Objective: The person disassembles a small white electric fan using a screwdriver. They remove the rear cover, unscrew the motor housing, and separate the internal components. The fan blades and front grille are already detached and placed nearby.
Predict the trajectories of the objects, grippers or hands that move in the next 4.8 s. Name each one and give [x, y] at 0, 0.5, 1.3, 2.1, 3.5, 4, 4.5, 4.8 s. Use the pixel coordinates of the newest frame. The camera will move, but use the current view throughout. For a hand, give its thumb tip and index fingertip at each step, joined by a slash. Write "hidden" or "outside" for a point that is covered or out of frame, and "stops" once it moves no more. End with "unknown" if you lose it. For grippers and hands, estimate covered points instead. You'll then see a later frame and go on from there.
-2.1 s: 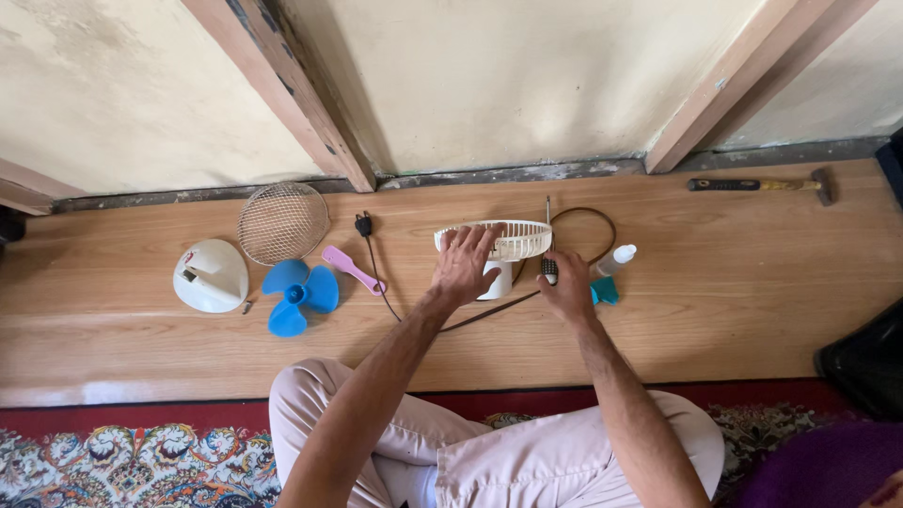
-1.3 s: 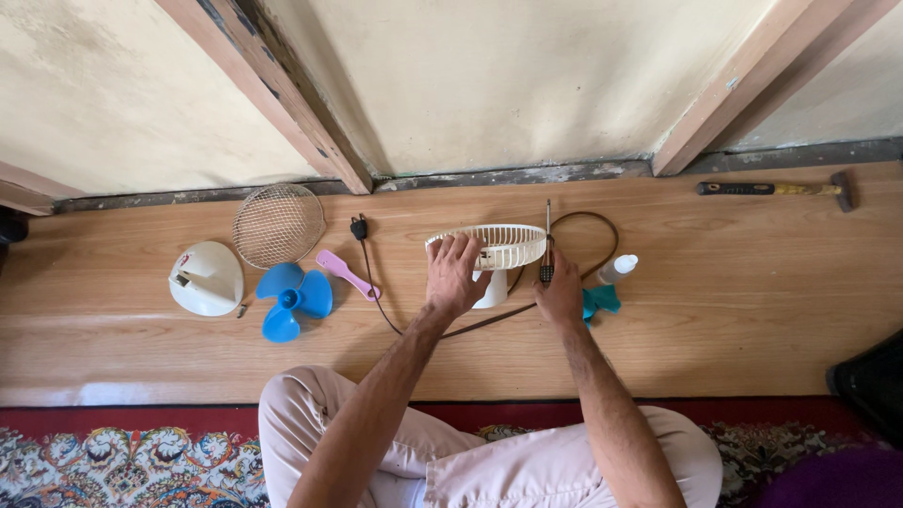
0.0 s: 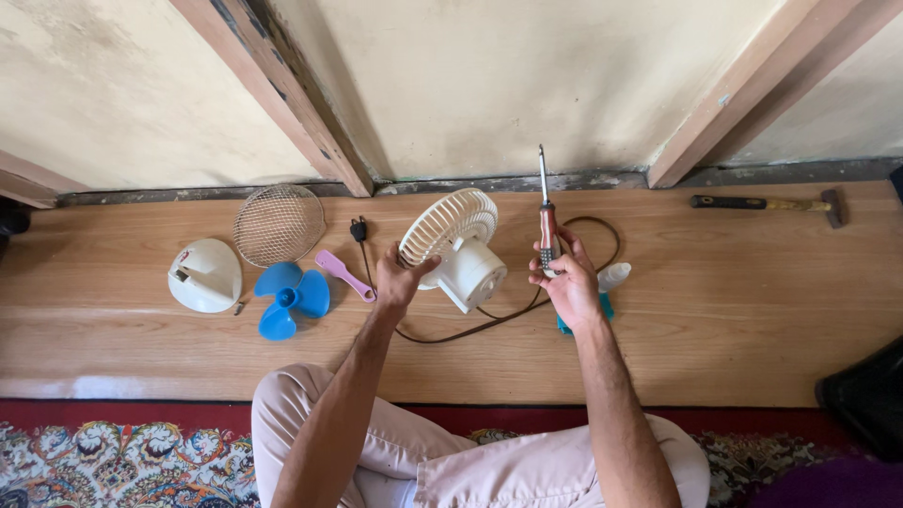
white fan body with rear grille and cord: [457, 254] [427, 246] [446, 264] [450, 263] [441, 271] stops
red-handled screwdriver: [547, 223] [531, 235] [518, 243] [503, 252] [522, 262] [528, 257] [537, 255] [536, 257]
left hand: [437, 261]/[418, 247] [398, 261]/[397, 258] [421, 277]/[430, 292] [449, 299]/[399, 297] [456, 310]/[434, 244] [455, 311]/[427, 249] [456, 313]/[425, 253] [454, 306]/[426, 244]
right hand: [554, 263]/[554, 227] [548, 256]/[538, 241] [540, 255]/[530, 247] [524, 260]/[517, 257] [548, 261]/[549, 250] [559, 255]/[558, 249] [573, 250]/[569, 247] [568, 251]/[567, 248]

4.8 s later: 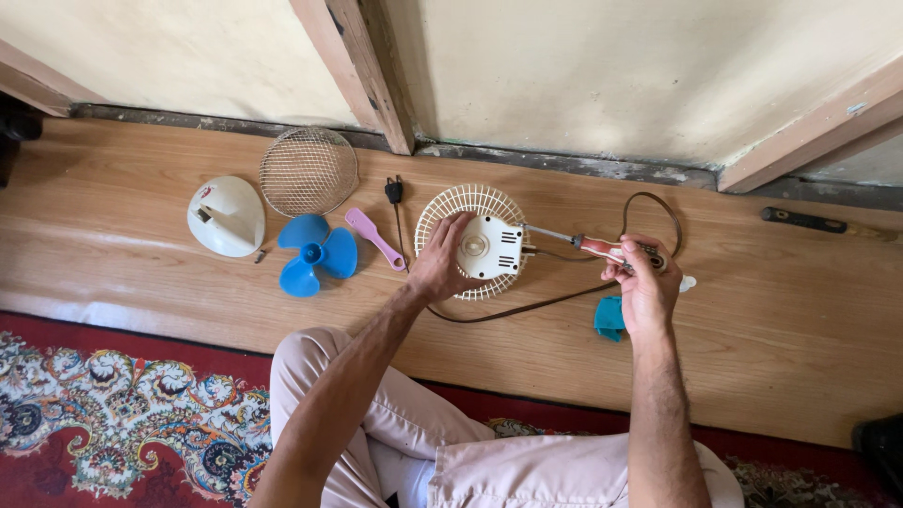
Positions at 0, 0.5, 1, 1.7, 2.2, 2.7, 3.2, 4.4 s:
red-handled screwdriver: [593, 246] [591, 233] [565, 217] [517, 188] [516, 189] [512, 194] [510, 197] [512, 205]
left hand: [489, 283]/[470, 212] [491, 272]/[478, 199] [521, 252]/[513, 210] stops
right hand: [629, 245]/[628, 242] [622, 233]/[632, 231] [577, 203]/[596, 202] [506, 167]/[531, 160] [520, 201]/[515, 187] [501, 181]/[510, 153] [499, 185]/[519, 163] [511, 182]/[517, 158]

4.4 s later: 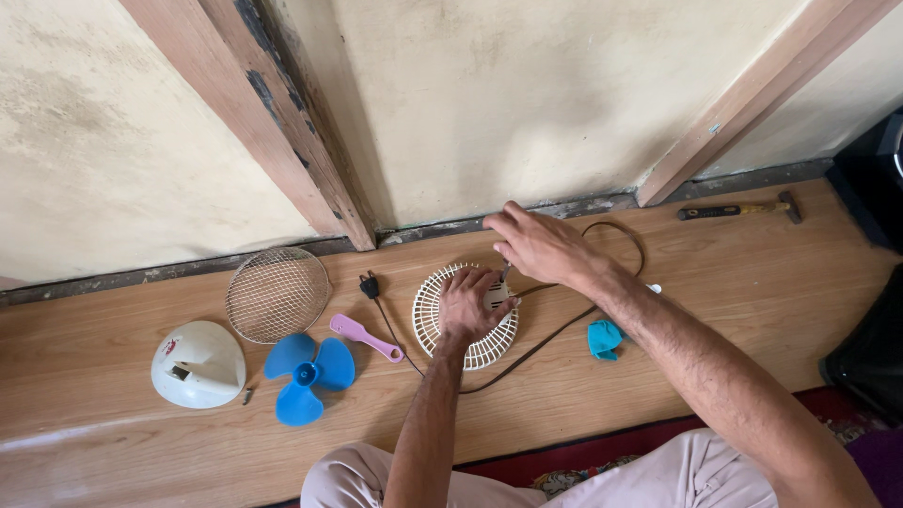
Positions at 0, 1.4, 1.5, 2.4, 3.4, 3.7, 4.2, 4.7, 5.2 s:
red-handled screwdriver: [505, 268] [507, 248] [507, 246] [513, 245] [512, 252] [516, 236] [522, 244] [516, 241] [512, 243]
left hand: [518, 303]/[498, 274] [517, 297]/[501, 273] [515, 294]/[499, 268] [523, 254]/[507, 219] [525, 251]/[502, 233] [525, 258]/[513, 204] [520, 255]/[512, 235] [521, 253]/[512, 220] [530, 262]/[518, 231]
right hand: [499, 249]/[495, 226] [496, 258]/[518, 242] [500, 255]/[518, 229] [510, 247]/[511, 221] [503, 263]/[508, 237] [523, 235]/[520, 207] [510, 256]/[514, 226] [520, 243]/[512, 220] [519, 240]/[509, 215]

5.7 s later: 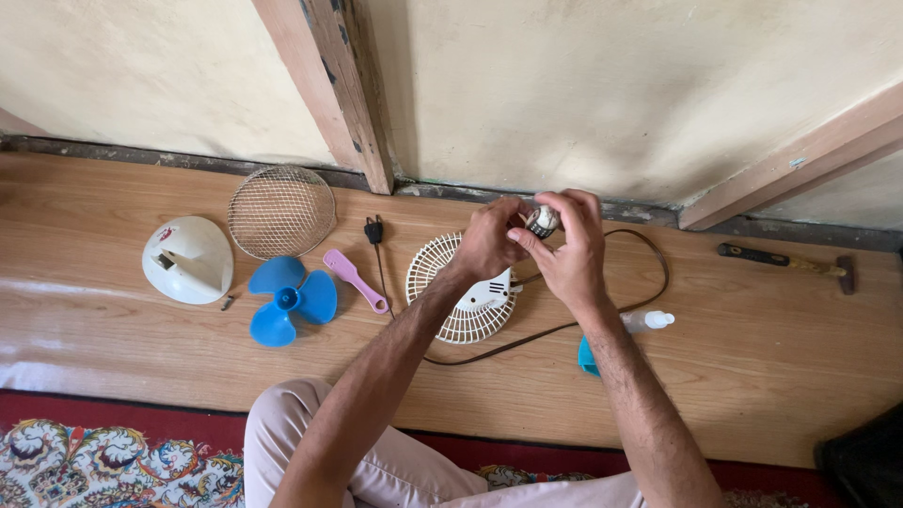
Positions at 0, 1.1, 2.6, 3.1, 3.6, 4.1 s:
red-handled screwdriver: [536, 227] [538, 238] [494, 220] [481, 225] stops
left hand: [531, 248]/[527, 218] [491, 318]/[477, 239] [495, 308]/[465, 239] [493, 310]/[467, 241] [492, 311]/[466, 241] [490, 278]/[468, 241]
right hand: [511, 234]/[539, 197] [511, 242]/[537, 212] [475, 224]/[501, 188] [467, 212]/[488, 202] [474, 225]/[472, 191] [465, 233]/[497, 214]

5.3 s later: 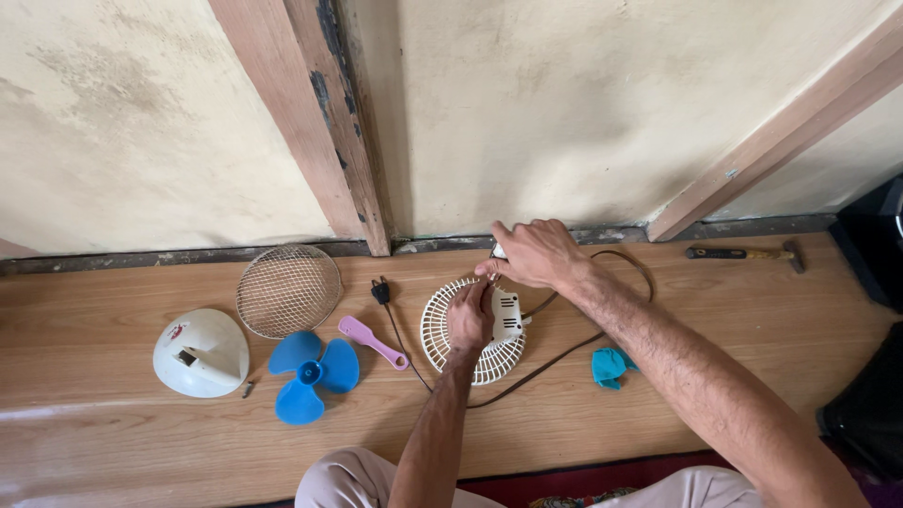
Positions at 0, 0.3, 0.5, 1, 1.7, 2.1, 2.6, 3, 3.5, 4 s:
right hand: [483, 275]/[509, 235] [479, 266]/[510, 243] [490, 274]/[502, 243] [503, 281]/[490, 260] [508, 271]/[495, 262] [471, 273]/[474, 232] [488, 270]/[488, 248] [492, 277]/[482, 257] [478, 267]/[504, 232] [499, 260]/[490, 230]

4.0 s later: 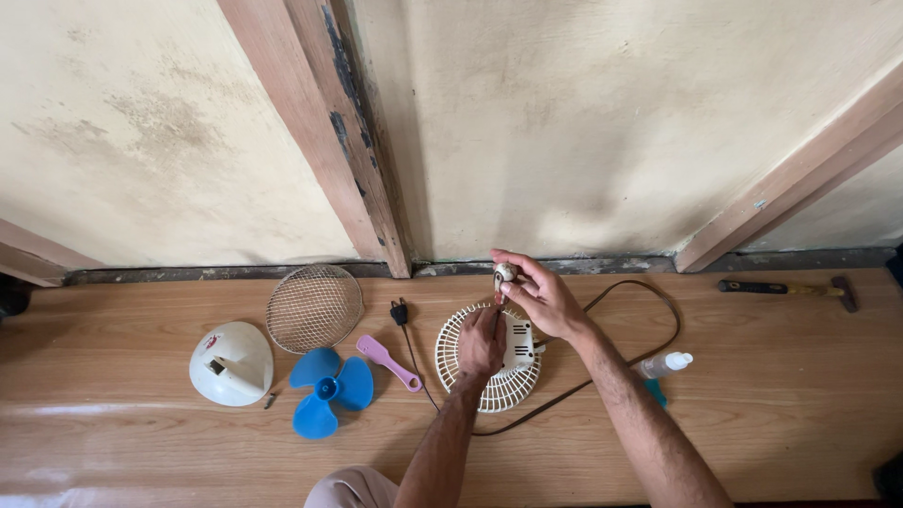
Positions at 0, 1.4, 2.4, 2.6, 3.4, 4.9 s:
left hand: [499, 314]/[499, 318] [499, 316]/[492, 316] [505, 319]/[492, 310] [506, 321]/[495, 302] [499, 315]/[498, 311] [517, 323]/[497, 306]
right hand: [503, 290]/[496, 260] [487, 297]/[498, 258] [502, 290]/[512, 254] [504, 291]/[507, 264] [482, 303]/[494, 283] [505, 294]/[502, 269]

